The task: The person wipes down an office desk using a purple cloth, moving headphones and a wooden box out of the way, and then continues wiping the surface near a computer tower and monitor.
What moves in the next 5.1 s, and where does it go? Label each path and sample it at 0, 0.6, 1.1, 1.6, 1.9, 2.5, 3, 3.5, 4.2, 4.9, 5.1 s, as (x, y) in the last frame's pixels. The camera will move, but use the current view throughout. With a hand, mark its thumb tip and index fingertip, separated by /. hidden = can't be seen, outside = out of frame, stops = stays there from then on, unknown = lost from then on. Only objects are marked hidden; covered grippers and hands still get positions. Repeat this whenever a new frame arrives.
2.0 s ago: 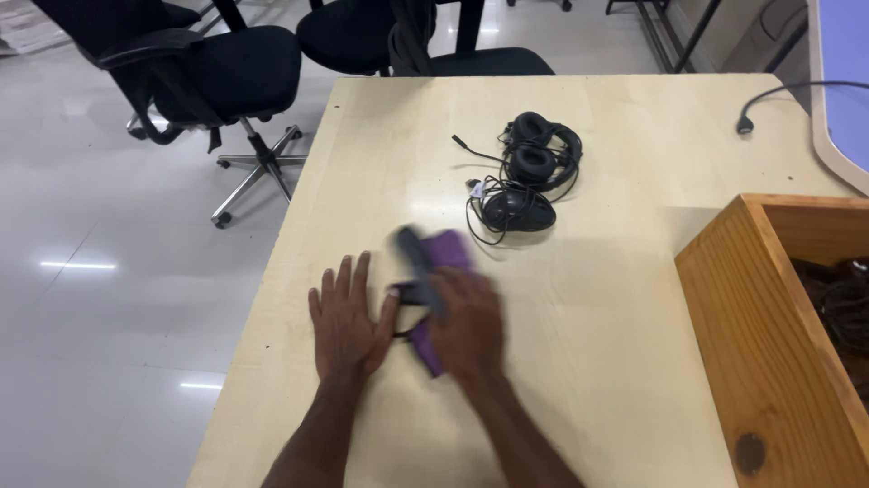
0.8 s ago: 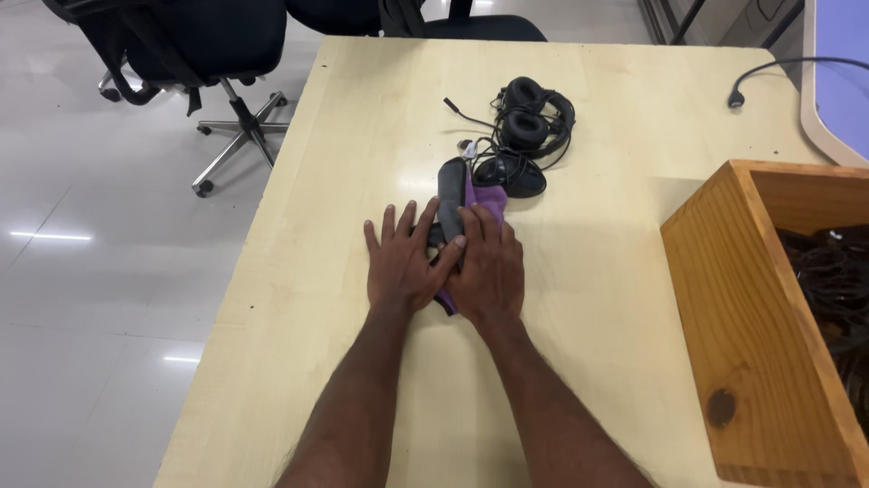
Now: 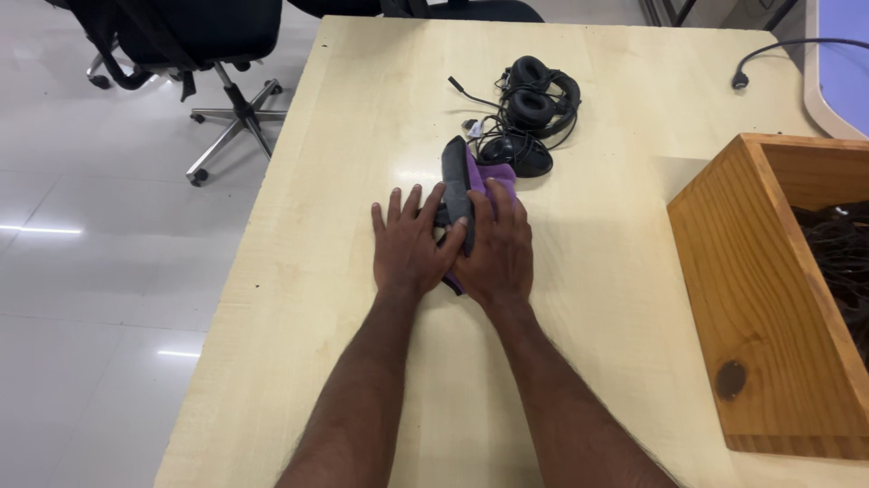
purple and grey cloth: (474, 199) (473, 204) (465, 204) (469, 206) (478, 215) (477, 210) (485, 215) (530, 210) (638, 237) (625, 249) (630, 242)
black wired mouse: (517, 156) (517, 156) (517, 156) (517, 156) (517, 156) (525, 158) (558, 166) (720, 126) outside outside outside
left hand: (465, 225)/(439, 181) (456, 226)/(440, 181) (455, 226)/(436, 188) (455, 223)/(437, 185) (452, 222)/(435, 186) (447, 222)/(430, 187) (481, 231)/(450, 180) (523, 234)/(484, 195) (617, 259)/(578, 218) (585, 215)/(554, 179) (577, 164)/(534, 135)
right hand: (456, 227)/(476, 191) (465, 234)/(484, 181) (460, 237)/(475, 192) (472, 220)/(499, 168) (524, 169)/(528, 117) (511, 189)/(544, 132) (530, 185)/(580, 149) (669, 145)/(749, 112) (826, 244)/outside (826, 176)/outside (646, 140)/(712, 109)

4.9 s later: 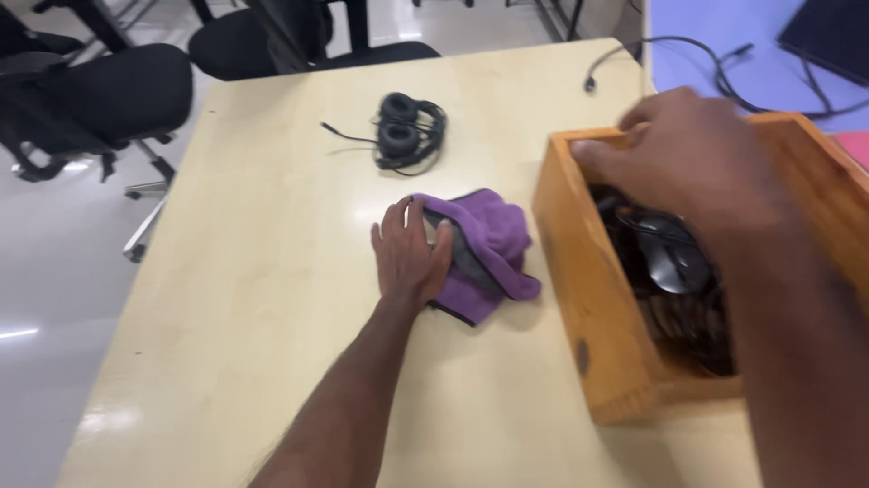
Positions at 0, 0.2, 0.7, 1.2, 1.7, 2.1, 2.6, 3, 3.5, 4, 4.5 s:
purple and grey cloth: (482, 251) (485, 243) (485, 243) (485, 243) (485, 243) (485, 243) (485, 243) (473, 249) (342, 244) (435, 181) (468, 160)
black headset with microphone: (409, 130) (409, 130) (428, 128) (428, 137) (555, 27) (728, 162) (692, 213) (720, 205) (720, 205) hidden hidden
left hand: (446, 226)/(418, 198) (430, 182)/(393, 162) (410, 109)/(380, 117) (419, 136)/(410, 139) (529, 38)/(514, 40) (738, 168)/(693, 146) (660, 132)/(632, 131) (460, 212)/(448, 200) (309, 220)/(299, 215) (299, 221)/(286, 202) (297, 215)/(279, 198)
right hand: (593, 159)/(641, 139) (457, 153)/(519, 116) (422, 116)/(470, 116) (426, 141)/(455, 114) (551, 42)/(609, 12) (745, 164)/(821, 158) (729, 171)/(801, 146) (440, 207)/(480, 184) (333, 276)/(340, 235) (410, 195)/(432, 176) (460, 159)/(475, 146)

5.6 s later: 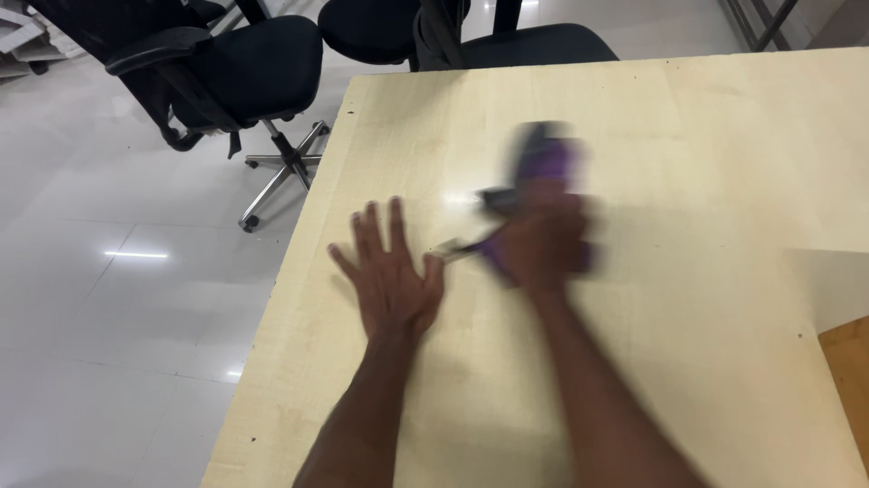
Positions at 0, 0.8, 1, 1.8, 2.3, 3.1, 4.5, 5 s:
purple and grey cloth: (539, 197) (524, 188) (490, 178) (582, 120) (513, 104) (562, 93) (323, 112) (359, 174)
left hand: (435, 257)/(393, 203) (452, 214)/(419, 187) (454, 226)/(421, 194) (556, 153)/(543, 110) (550, 155)/(542, 95) (592, 112)/(572, 75) (346, 136)/(344, 101) (392, 182)/(398, 162)
right hand: (501, 215)/(513, 190) (499, 207)/(509, 179) (500, 191)/(497, 163) (578, 139)/(584, 110) (516, 121)/(522, 108) (588, 103)/(616, 72) (341, 134)/(347, 114) (386, 183)/(387, 164)

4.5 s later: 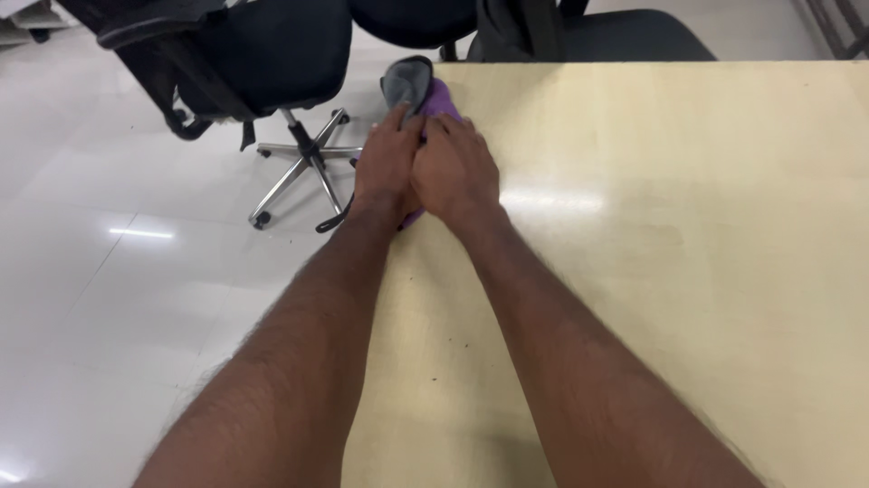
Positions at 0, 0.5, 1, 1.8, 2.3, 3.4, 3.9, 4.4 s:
purple and grey cloth: (414, 122) (469, 206) (344, 306) (404, 396) (380, 400) outside outside outside
left hand: (428, 148)/(429, 106) (496, 215)/(500, 189) (389, 331)/(377, 289) (465, 437)/(456, 374) (445, 430)/(435, 378) outside outside outside
right hand: (427, 147)/(432, 122) (499, 222)/(495, 194) (383, 351)/(377, 308) (464, 458)/(473, 392) (444, 480)/(453, 408) outside outside outside

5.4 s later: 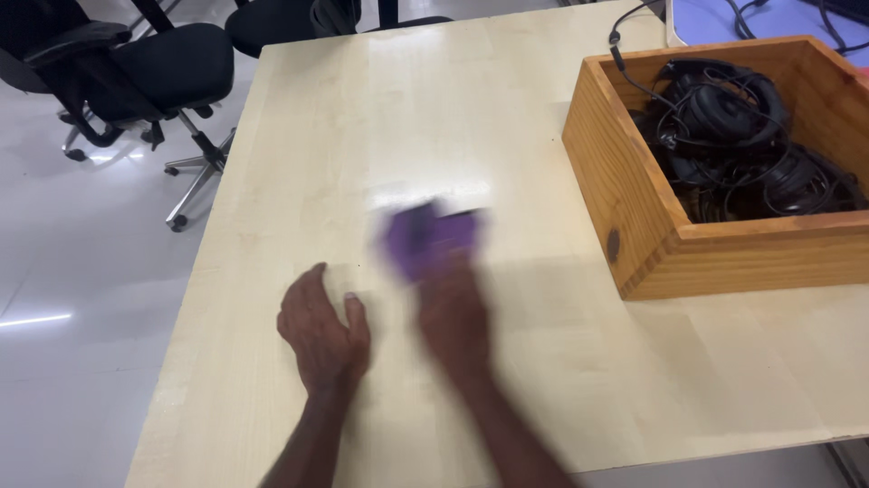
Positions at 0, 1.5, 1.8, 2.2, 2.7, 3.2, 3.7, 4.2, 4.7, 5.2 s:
purple and grey cloth: (430, 241) (397, 310) (559, 313) (861, 288) (720, 308) outside hidden hidden hidden outside
left hand: (351, 300)/(322, 270) (365, 330)/(334, 295) (521, 326)/(485, 282) (599, 327)/(563, 271) (576, 330)/(550, 273) (634, 324)/(623, 284) outside outside outside outside
right hand: (423, 280)/(436, 244) (416, 359)/(422, 321) (593, 366)/(592, 337) (826, 323)/(846, 322) (728, 346)/(738, 323) outside unknown

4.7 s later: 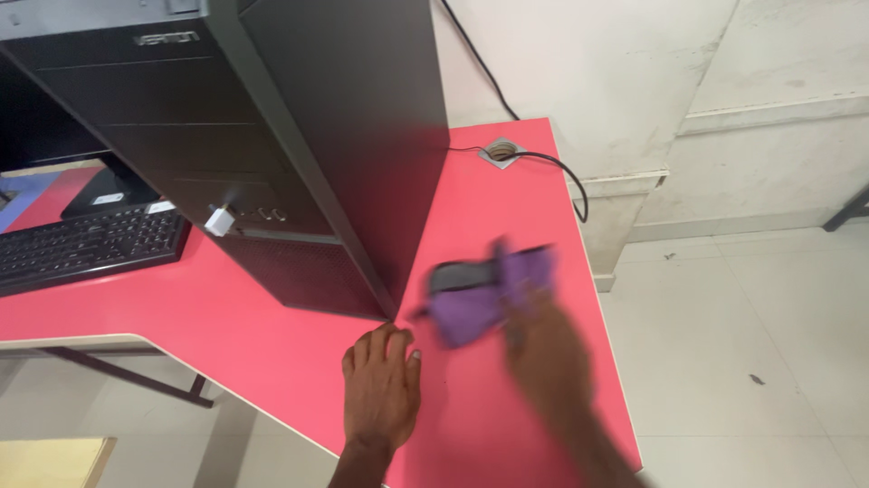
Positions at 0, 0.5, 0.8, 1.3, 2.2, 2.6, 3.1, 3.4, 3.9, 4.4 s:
purple and grey cloth: (489, 291) (430, 288) (536, 248) (537, 200) (536, 161) (535, 157) (555, 178) (537, 159) (519, 144) (496, 160)
crumpled white paper: (592, 302) (634, 384) (634, 384) hidden hidden hidden hidden hidden hidden hidden
left hand: (415, 357)/(407, 335) (413, 358)/(406, 343) (450, 343)/(445, 325) (477, 299)/(468, 256) (497, 287)/(492, 242) (507, 255)/(495, 237) (558, 261)/(523, 243) (566, 248)/(533, 205) (555, 239)/(526, 201) (509, 246)/(480, 200)
right hand: (508, 326)/(510, 297) (423, 333)/(424, 304) (531, 272)/(541, 251) (534, 219)/(539, 202) (521, 183)/(526, 165) (534, 189)/(537, 175) (558, 207)/(559, 190) (531, 192)/(531, 172) (510, 180)/(507, 167) (494, 198)/(487, 187)

